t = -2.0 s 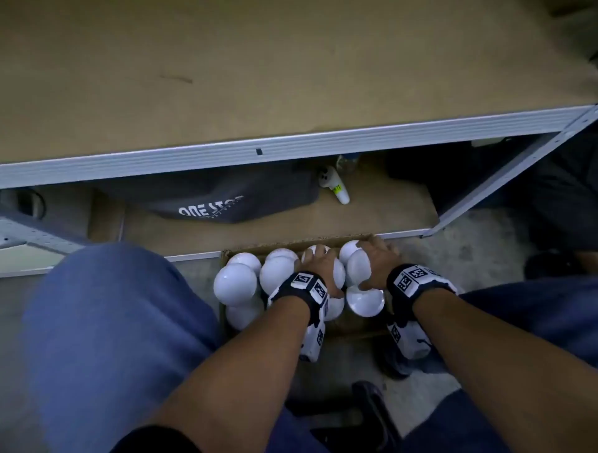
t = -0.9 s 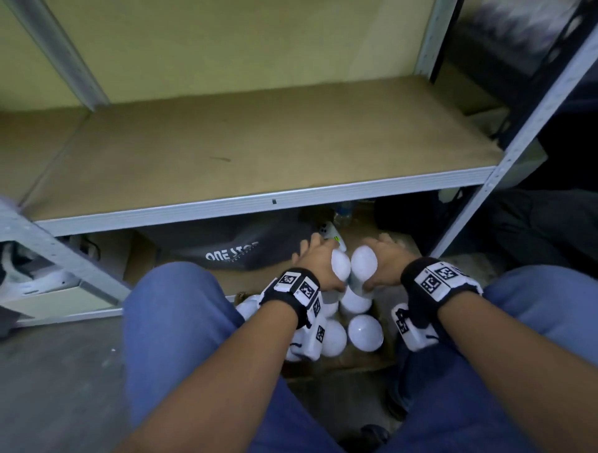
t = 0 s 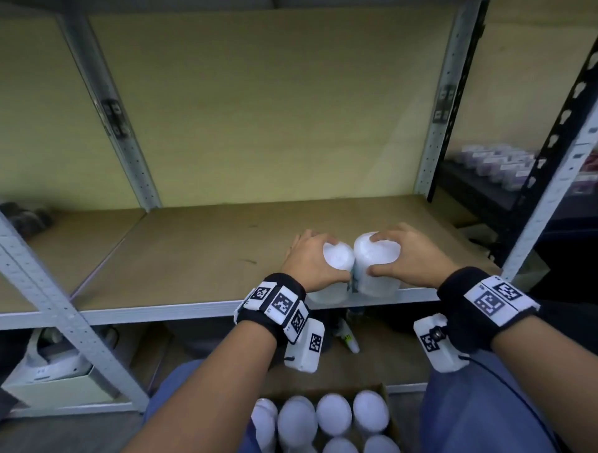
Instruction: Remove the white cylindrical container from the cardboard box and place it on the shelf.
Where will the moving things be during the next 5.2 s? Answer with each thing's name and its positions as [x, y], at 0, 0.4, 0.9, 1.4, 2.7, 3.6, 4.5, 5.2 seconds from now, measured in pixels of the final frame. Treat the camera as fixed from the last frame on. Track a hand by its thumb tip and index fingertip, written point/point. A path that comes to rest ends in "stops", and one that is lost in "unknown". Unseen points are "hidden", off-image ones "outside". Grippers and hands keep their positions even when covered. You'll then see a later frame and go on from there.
white cylindrical container: [333, 272] [329, 264] [329, 261] [329, 256] [340, 204] [336, 195] stops
white cylindrical container: [377, 264] [369, 264] [368, 261] [368, 255] [365, 203] [364, 194] stops
white cylindrical container: [254, 428] [254, 428] [254, 428] [254, 428] [254, 428] [254, 428] [254, 428] [261, 418]
left hand: [350, 275]/[338, 243] [344, 265]/[333, 238] [334, 258]/[332, 243] [327, 245]/[335, 242] [334, 192]/[339, 192] [336, 190]/[333, 183] [291, 330]/[288, 312] [266, 430]/[262, 394]
right hand: [368, 272]/[370, 240] [358, 262]/[364, 239] [370, 261]/[368, 250] [374, 246]/[368, 243] [367, 191]/[365, 193] [361, 195]/[365, 183] [316, 332]/[316, 316] [291, 430]/[290, 396]

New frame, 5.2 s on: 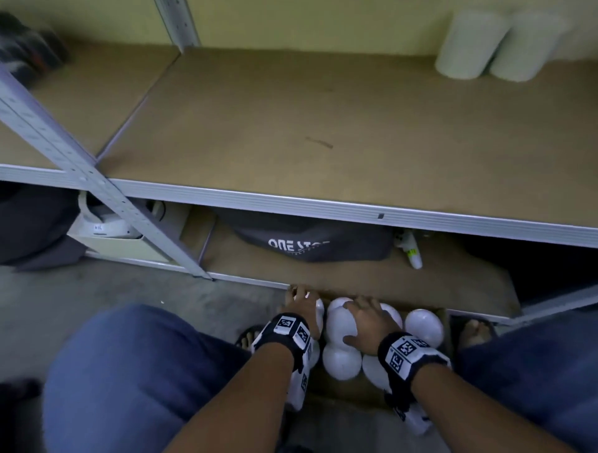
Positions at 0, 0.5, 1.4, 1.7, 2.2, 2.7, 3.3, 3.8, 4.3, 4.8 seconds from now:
white cylindrical container: [310, 316] [308, 318] [345, 288] [388, 227] [398, 155] [394, 154] [397, 155] [388, 134] [377, 90] [377, 59]
white cylindrical container: [344, 326] [342, 326] [404, 294] [471, 237] [463, 162] [461, 161] [458, 160] [445, 140] [425, 93] [415, 61]
left hand: [316, 329]/[313, 293] [314, 347]/[313, 302] [357, 310]/[354, 241] [406, 245]/[405, 155] [421, 170]/[412, 107] [429, 171]/[412, 104] [392, 151]/[417, 138] [377, 123]/[407, 116] [367, 76]/[394, 66] [367, 37]/[389, 29]
right hand: [343, 337]/[344, 303] [335, 346]/[336, 301] [393, 323]/[386, 247] [454, 264]/[454, 165] [450, 170]/[465, 121] [447, 167]/[468, 110] [492, 163]/[472, 149] [478, 125]/[459, 120] [450, 73]/[438, 70] [432, 33]/[423, 34]

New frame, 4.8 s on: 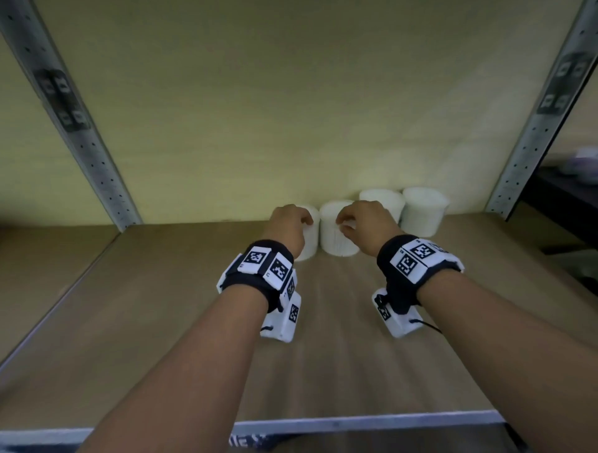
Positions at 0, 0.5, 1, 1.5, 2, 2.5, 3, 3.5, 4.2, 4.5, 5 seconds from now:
white cylindrical container: [306, 232] [309, 216] [311, 215] [302, 217] stops
white cylindrical container: [338, 228] [339, 216] [342, 214] stops
left hand: [291, 229]/[309, 219] [298, 212]/[314, 202] [320, 215]/[320, 203] [384, 293]/[374, 251] outside/[450, 420] outside outside outside outside outside outside
right hand: [344, 222]/[338, 220] [344, 208]/[339, 205] [351, 223]/[346, 201] [450, 294]/[434, 259] outside/[515, 423] outside outside outside outside outside outside

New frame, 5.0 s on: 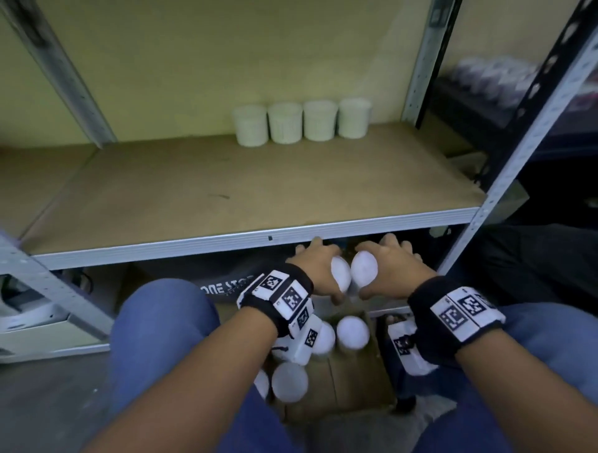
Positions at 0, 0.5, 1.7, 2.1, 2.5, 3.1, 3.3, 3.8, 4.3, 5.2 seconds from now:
white cylindrical container: [335, 277] [281, 212] [212, 197] [210, 196] [194, 184] [181, 151] [180, 143] [185, 131] [190, 126] [185, 133]
white cylindrical container: [365, 274] [332, 203] [256, 192] [253, 191] [235, 178] [213, 147] [211, 140] [213, 129] [217, 125] [221, 130]
left hand: [340, 300]/[339, 257] [298, 222]/[292, 171] [219, 191]/[216, 178] [204, 192]/[214, 184] [184, 179]/[196, 172] [170, 146]/[180, 141] [169, 137]/[179, 133] [176, 124]/[184, 121] [187, 130]/[188, 115] [216, 190]/[215, 172]
right hand: [358, 296]/[357, 252] [315, 214]/[322, 168] [253, 185]/[253, 174] [255, 186]/[249, 183] [237, 172]/[231, 171] [213, 140]/[210, 140] [211, 132]/[208, 134] [214, 120]/[210, 122] [217, 123]/[213, 114] [244, 190]/[241, 177]

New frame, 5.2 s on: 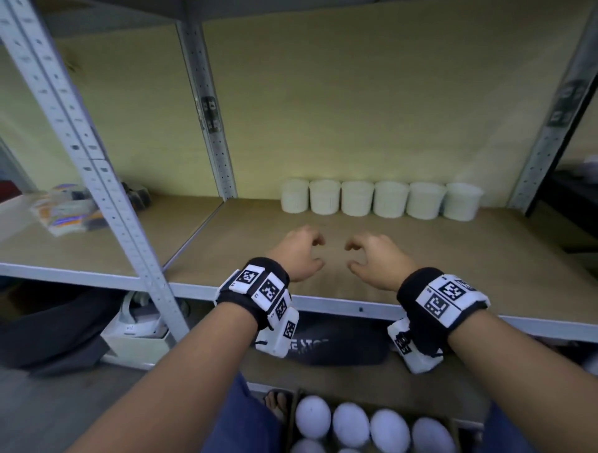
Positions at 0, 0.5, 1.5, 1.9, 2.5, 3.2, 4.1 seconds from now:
white cylindrical container: [307, 447] [307, 447] outside outside [328, 438] [359, 363] [380, 271]
white cylindrical container: outside outside outside outside [357, 448] [405, 377] [427, 277]
left hand: [325, 257]/[324, 240] [330, 365]/[327, 347] outside/[320, 441] outside/[318, 451] outside/[329, 409] [377, 384]/[369, 327] [403, 273]/[389, 251]
right hand: [348, 260]/[345, 247] [358, 359]/[357, 344] outside/[340, 448] outside/[340, 450] outside/[346, 421] [399, 401]/[390, 336] [414, 275]/[420, 252]

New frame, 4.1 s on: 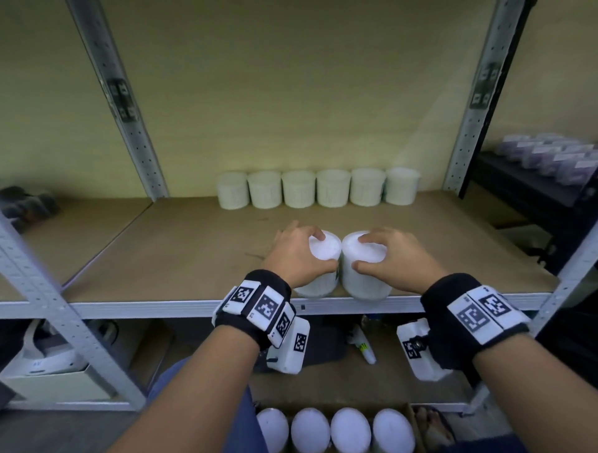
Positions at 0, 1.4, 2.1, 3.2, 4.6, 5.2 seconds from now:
white cylindrical container: [318, 263] [354, 238] [378, 206] [375, 202] stops
white cylindrical container: [365, 264] [396, 238] [410, 206] [414, 200] stops
left hand: [340, 263]/[326, 241] [347, 241]/[356, 226] [375, 206]/[379, 195] [380, 229]/[378, 210] [358, 446]/[358, 409] [352, 452]/[362, 410]
right hand: [352, 264]/[359, 239] [401, 239]/[393, 228] [415, 206]/[411, 199] [412, 232]/[410, 216] [394, 438]/[391, 407] [390, 450]/[382, 412]

